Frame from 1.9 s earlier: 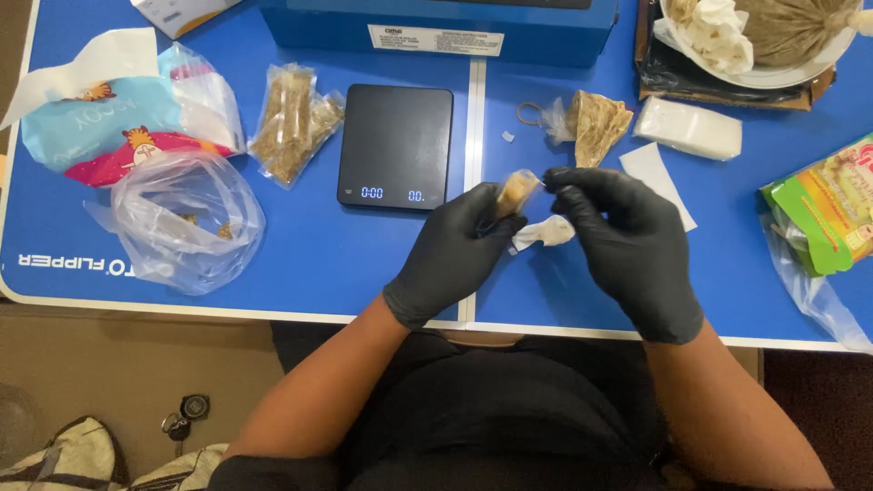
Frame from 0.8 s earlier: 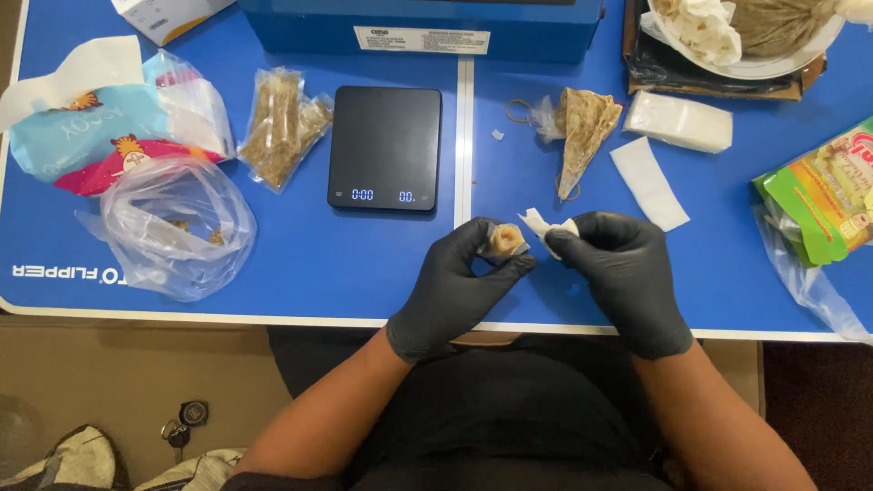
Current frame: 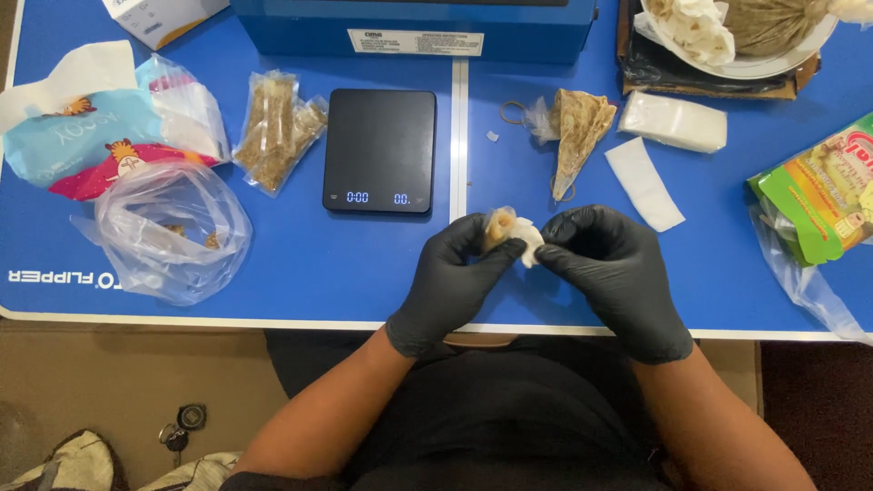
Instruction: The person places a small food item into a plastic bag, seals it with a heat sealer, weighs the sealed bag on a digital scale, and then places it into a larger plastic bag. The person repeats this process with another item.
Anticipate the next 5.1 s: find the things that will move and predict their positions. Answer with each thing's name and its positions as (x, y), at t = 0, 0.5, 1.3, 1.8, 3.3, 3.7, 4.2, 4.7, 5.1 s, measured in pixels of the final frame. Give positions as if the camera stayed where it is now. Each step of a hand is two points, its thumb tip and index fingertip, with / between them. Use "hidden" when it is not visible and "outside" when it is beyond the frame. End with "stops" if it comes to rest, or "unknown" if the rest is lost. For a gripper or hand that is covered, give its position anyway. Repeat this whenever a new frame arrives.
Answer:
small clear sachet of brown paste: (499, 229) (462, 207) (521, 249) (536, 282) (474, 207) (476, 211) (444, 213) (459, 231) (492, 261)
small crumpled white tissue: (529, 241) (501, 209) (555, 254) (559, 271) (503, 213) (538, 233) (550, 243) (507, 287) (535, 246)
left hand: (530, 240)/(518, 226) (489, 214)/(481, 203) (540, 263)/(538, 240) (548, 288)/(551, 271) (499, 222)/(500, 202) (499, 234)/(500, 207) (480, 221)/(471, 208) (491, 241)/(476, 230) (512, 268)/(502, 247)
right hand: (527, 246)/(550, 241) (618, 206)/(540, 239) (650, 182)/(542, 150) (629, 160)/(549, 121) (518, 250)/(515, 212) (550, 252)/(542, 229) (546, 265)/(545, 233) (515, 297)/(511, 280) (552, 239)/(540, 224)

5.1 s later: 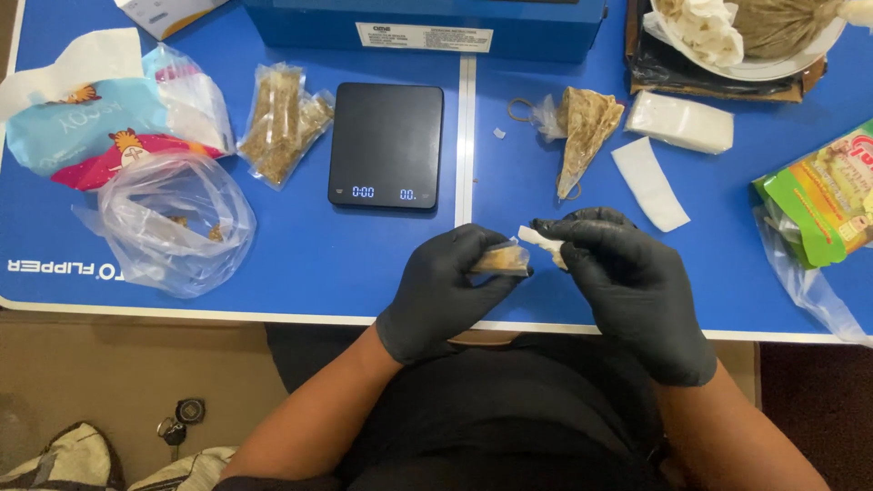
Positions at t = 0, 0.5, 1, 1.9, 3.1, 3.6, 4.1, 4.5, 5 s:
small clear sachet of brown paste: (501, 259) (499, 255) (507, 245) (519, 244) (520, 255) (516, 253) (519, 248) (526, 239) (542, 237)
small crumpled white tissue: (544, 244) (551, 229) (536, 240) (558, 225) (561, 231) (558, 232) (567, 228) (573, 222) (602, 205)
left hand: (520, 266)/(510, 245) (518, 268)/(506, 243) (517, 254)/(503, 229) (516, 238)/(520, 226) (522, 240)/(523, 228) (520, 237)/(523, 223) (508, 237)/(518, 224) (533, 256)/(546, 229) (533, 278)/(543, 266)
right hand: (562, 238)/(550, 223) (584, 243)/(555, 216) (527, 280)/(533, 226) (542, 245)/(557, 201) (538, 234)/(562, 180) (531, 234)/(560, 179) (539, 232)/(563, 176) (547, 227)/(572, 166) (573, 213)/(599, 147)

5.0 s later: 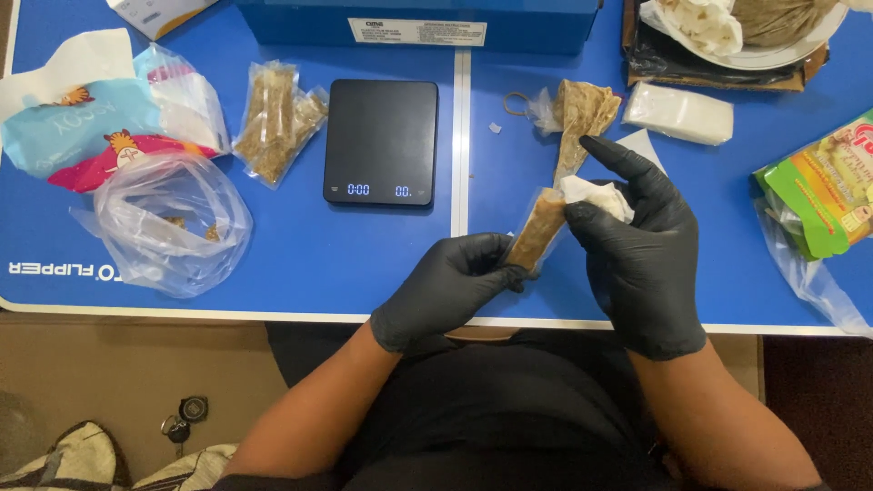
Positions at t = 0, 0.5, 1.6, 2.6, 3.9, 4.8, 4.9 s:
small clear sachet of brown paste: (536, 232) (520, 237) (507, 244) (512, 240) (509, 235) (496, 225) (489, 219)
small crumpled white tissue: (596, 199) (569, 214) (545, 233) (546, 231) (573, 191) (559, 204) (536, 221)
left hand: (528, 274)/(538, 261) (540, 278)/(548, 243) (521, 266)/(515, 236) (514, 248)/(514, 236) (495, 232)/(504, 228) (479, 210)/(488, 214) (470, 208)/(478, 206)
right hand: (566, 207)/(593, 140) (540, 226)/(556, 170) (552, 259)/(539, 207) (531, 238)/(526, 230) (578, 195)/(578, 181) (553, 192)/(560, 186) (544, 202)/(554, 187)

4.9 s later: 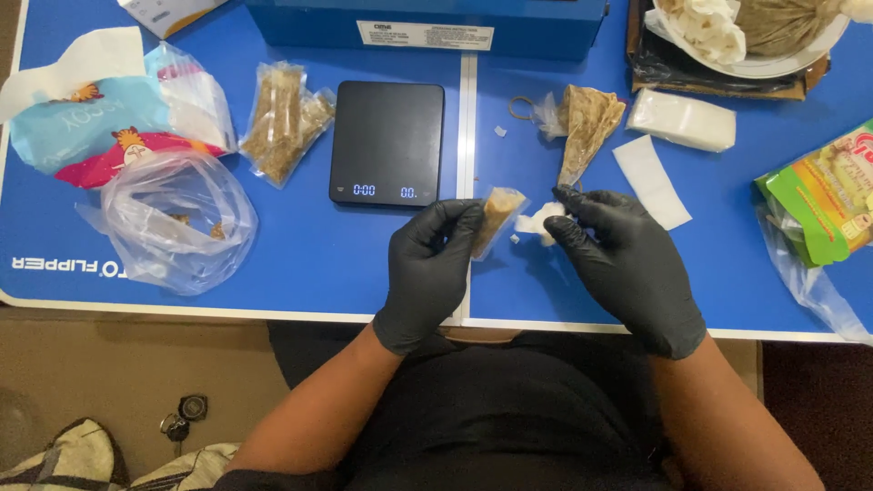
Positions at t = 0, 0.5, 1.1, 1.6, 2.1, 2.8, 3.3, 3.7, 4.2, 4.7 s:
small clear sachet of brown paste: (495, 221) (521, 204) (522, 197) (527, 197) (524, 196) (523, 197) (527, 196) (525, 194) (529, 181) (527, 176)
small crumpled white tissue: (542, 224) (506, 247) stops
left hand: (477, 210)/(484, 208) (505, 200)/(505, 191) (517, 200)/(518, 188) (509, 199)/(518, 188) (522, 205)/(524, 189) (517, 203)/(523, 193) (515, 198)/(521, 186) (511, 196)/(520, 186) (513, 180)/(525, 173) (504, 171)/(517, 161)
right hand: (549, 205)/(559, 190) (522, 216)/(525, 218) (535, 196)/(536, 199) (534, 192)/(533, 194) (536, 188)/(534, 199) (538, 193)/(532, 197) (537, 192)/(533, 189) (544, 189)/(540, 190) (544, 180)/(545, 178) (531, 182)/(532, 178)

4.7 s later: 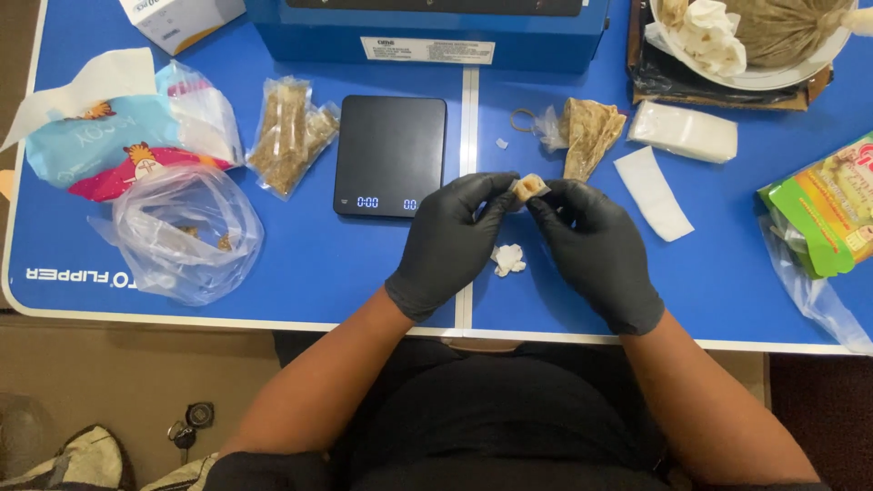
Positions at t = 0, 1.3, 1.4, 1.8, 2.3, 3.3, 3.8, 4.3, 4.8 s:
small clear sachet of brown paste: (528, 190) (529, 176) (527, 178) (522, 179) (529, 169) (513, 189) (510, 195) (523, 200) (515, 185)
left hand: (505, 186)/(517, 175) (506, 168)/(523, 176) (506, 189)/(520, 169) (504, 173)/(519, 171) (503, 167)/(523, 167) (519, 188)/(517, 170) (516, 181)/(513, 171) (531, 191)/(528, 177) (513, 164)/(513, 155)
right hand: (532, 195)/(533, 191) (551, 178)/(546, 178) (526, 195)/(530, 184) (535, 189)/(529, 192) (541, 174)/(535, 182) (526, 197)/(518, 202) (532, 197)/(529, 196) (550, 188)/(553, 187) (532, 174)/(537, 151)

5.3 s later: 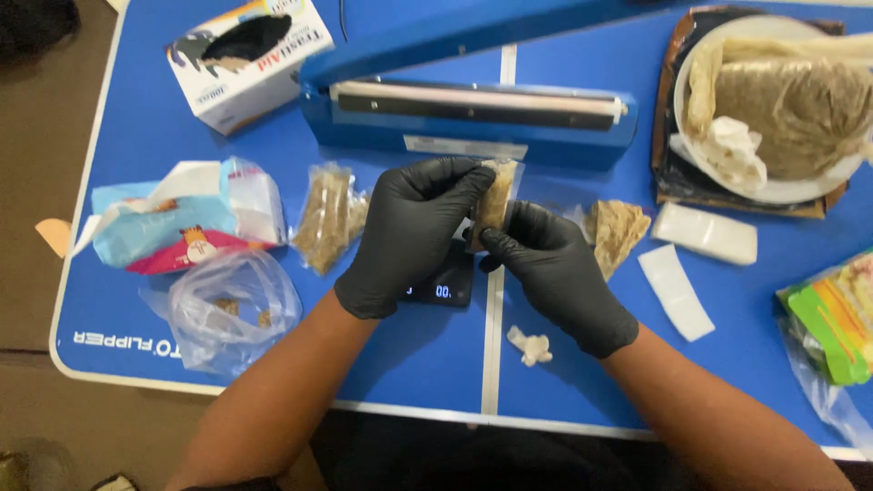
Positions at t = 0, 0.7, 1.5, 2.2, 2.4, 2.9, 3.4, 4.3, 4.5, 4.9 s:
small clear sachet of brown paste: (494, 205) (472, 142) (468, 162) (466, 168) (467, 167) (467, 167) (469, 180) stops
blue heat sealer: (469, 106) (472, 104) (474, 118) (470, 121) (470, 121) (468, 123) stops
left hand: (495, 169)/(493, 168) (520, 23)/outside (528, 48)/(533, 73) (535, 52)/(543, 74) (533, 54)/(541, 77) (529, 59)/(540, 82) (543, 64)/(553, 90) (530, 66)/(543, 84) stops
right hand: (475, 226)/(473, 218) (470, 154)/(462, 147) (464, 137)/(459, 140) (468, 128)/(454, 143) (462, 137)/(455, 139) (468, 138)/(454, 148) (472, 153)/(463, 152) (469, 155)/(462, 164) (471, 148)/(463, 157) (482, 154)/(465, 165)

